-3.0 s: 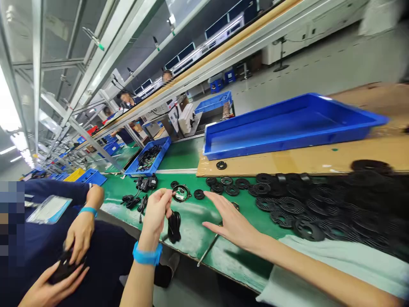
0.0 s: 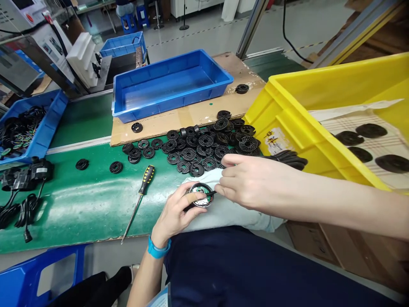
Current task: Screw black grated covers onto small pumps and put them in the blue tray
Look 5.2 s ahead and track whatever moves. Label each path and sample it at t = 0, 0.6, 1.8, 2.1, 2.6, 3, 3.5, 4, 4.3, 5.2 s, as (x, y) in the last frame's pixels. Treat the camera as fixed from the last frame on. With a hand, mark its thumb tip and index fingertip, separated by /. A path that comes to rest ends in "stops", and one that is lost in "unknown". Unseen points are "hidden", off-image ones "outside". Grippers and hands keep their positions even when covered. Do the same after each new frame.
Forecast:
small black pump with cable: (201, 195) (201, 196) (198, 199) (198, 200) (196, 202) (192, 203) (195, 202) (196, 201) (193, 200) (202, 203)
round black grated cover: (116, 167) (116, 167) (116, 167) (116, 167) (116, 167) (116, 167) (116, 177) (112, 188) (153, 196) (186, 202)
left hand: (206, 210)/(206, 196) (209, 213)/(197, 184) (210, 213)/(193, 185) (211, 214)/(194, 186) (215, 222)/(190, 186) (149, 177)/(142, 166) (125, 178)/(111, 168) (119, 188)/(117, 176) (162, 205)/(151, 185) (194, 210)/(186, 189)
right hand: (218, 179)/(227, 190) (217, 185)/(221, 191) (212, 189)/(214, 194) (212, 190)/(212, 196) (212, 194)/(210, 198) (213, 195)/(208, 197) (219, 195)/(211, 194) (216, 192)/(220, 198) (213, 193)/(214, 196) (223, 194)/(216, 196)

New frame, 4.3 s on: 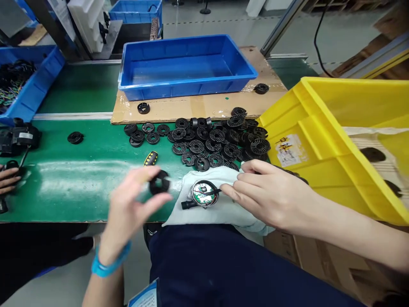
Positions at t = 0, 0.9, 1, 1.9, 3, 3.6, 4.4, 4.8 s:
small black pump with cable: (204, 194) (211, 197) (211, 197) (217, 197) (216, 198) (214, 196) (213, 197) (210, 198)
round black grated cover: (159, 182) (195, 195) (200, 196) (217, 196) (216, 197) (214, 196) (214, 196) (210, 197)
left hand: (168, 194)/(158, 170) (203, 205)/(201, 180) (209, 209)/(208, 184) (230, 210)/(224, 183) (227, 207)/(223, 183) (228, 208)/(222, 180) (225, 208)/(222, 183) (222, 208)/(222, 181)
right hand: (232, 189)/(227, 192) (241, 192)/(229, 193) (240, 192)/(230, 193) (242, 189)/(237, 195) (237, 191)/(242, 199) (240, 188)/(229, 193) (225, 201)/(216, 181) (211, 184)/(199, 167)

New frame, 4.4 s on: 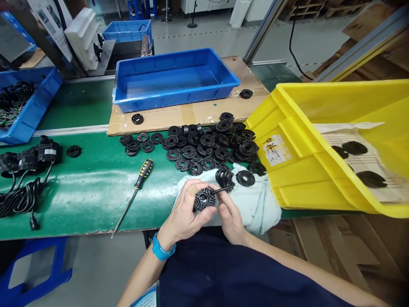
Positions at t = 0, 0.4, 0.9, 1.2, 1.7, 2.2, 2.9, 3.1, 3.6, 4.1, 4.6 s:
small black pump with cable: (204, 200) (201, 201) (202, 199) (202, 198) (204, 197) (203, 199) (203, 197) (200, 196) (194, 200) stops
round black grated cover: (204, 199) (200, 201) (203, 198) (203, 196) (204, 195) (204, 197) (204, 196) (201, 194) (195, 198) stops
yellow and black screwdriver: (137, 188) (137, 188) (135, 191) (126, 224) (167, 227) (138, 231) (157, 214) (161, 219) (136, 255) (129, 258) (116, 186)
left hand: (215, 210)/(211, 186) (212, 210)/(211, 185) (137, 188)/(130, 187) (129, 220)/(128, 212) (154, 240)/(163, 230) (138, 237)/(145, 226) (159, 219)/(162, 213) (159, 231)/(161, 223) (140, 255)/(132, 238) (136, 245)/(136, 236) (114, 192)/(112, 190)
right hand: (216, 203)/(207, 184) (201, 188)/(190, 172) (204, 187)/(190, 181) (205, 185)/(189, 180) (207, 184)/(189, 180) (204, 188)/(190, 180) (193, 212)/(192, 170) (187, 209)/(187, 178) (190, 209)/(189, 194) stops

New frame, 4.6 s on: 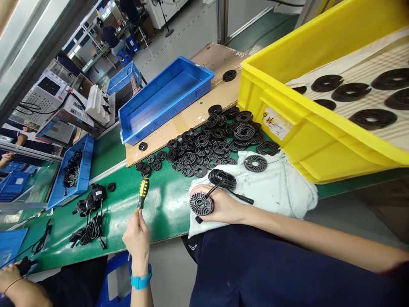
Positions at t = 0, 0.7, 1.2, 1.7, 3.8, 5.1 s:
small black pump with cable: (201, 205) (204, 206) (204, 208) (204, 204) (173, 210) (136, 123)
round black grated cover: (201, 203) (204, 204) (203, 203) (202, 200) (168, 212) (135, 123)
yellow and black screwdriver: (141, 207) (160, 219) stops
left hand: (138, 213)/(139, 211) (200, 202)/(203, 190) (197, 202)/(204, 193) (195, 198)/(198, 188) (151, 207)/(172, 201) (132, 121)/(133, 123)
right hand: (200, 214)/(192, 199) (211, 205)/(195, 189) (205, 197)/(192, 193) (203, 196)/(192, 193) unknown

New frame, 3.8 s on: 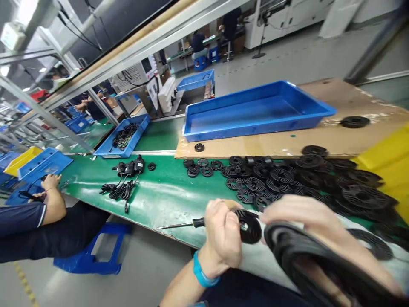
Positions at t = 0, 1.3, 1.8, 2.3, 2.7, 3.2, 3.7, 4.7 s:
small black pump with cable: (244, 227) (210, 121) (211, 128) (214, 123) stops
round black grated cover: (247, 227) (211, 120) (221, 128) (221, 123) stops
small black pump with cable: (139, 165) (139, 165) (139, 165) (133, 163) (143, 152) (302, 215) (287, 251) (290, 252)
left hand: (230, 210)/(245, 217) (210, 116)/(207, 119) (158, 147)/(153, 146) (135, 159)/(132, 160) (136, 145)/(150, 149) (313, 266)/(290, 261) (315, 273)/(297, 230) (313, 280)/(292, 236)

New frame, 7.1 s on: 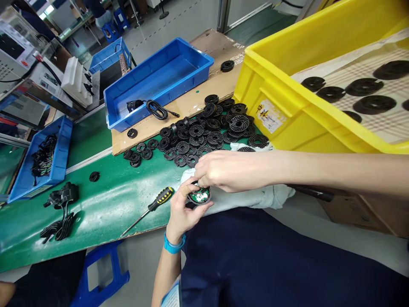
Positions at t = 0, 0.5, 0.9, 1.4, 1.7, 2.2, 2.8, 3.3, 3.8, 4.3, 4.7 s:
small black pump with cable: (199, 194) (199, 192) (199, 190) (202, 188) (202, 189) (201, 191) (203, 183) (203, 184) (197, 184) stops
round black grated cover: (147, 154) (147, 154) (147, 154) (147, 154) (147, 154) (147, 154) (147, 154) (147, 154) (147, 154) (148, 156) (155, 170)
left hand: (212, 203)/(200, 188) (212, 203)/(204, 191) (212, 199)/(206, 189) (213, 197)/(208, 187) (215, 199)/(210, 190) (215, 201)/(210, 193) (216, 187)/(209, 182) (216, 186)/(196, 174) (216, 203)/(187, 170) (155, 161)/(149, 156) (156, 175)/(153, 166)
right hand: (210, 180)/(210, 190) (209, 183)/(203, 190) (203, 179)/(196, 184) (212, 177)/(206, 177) (213, 179)/(213, 184) (213, 183)/(211, 186) (210, 172)/(208, 175) stops

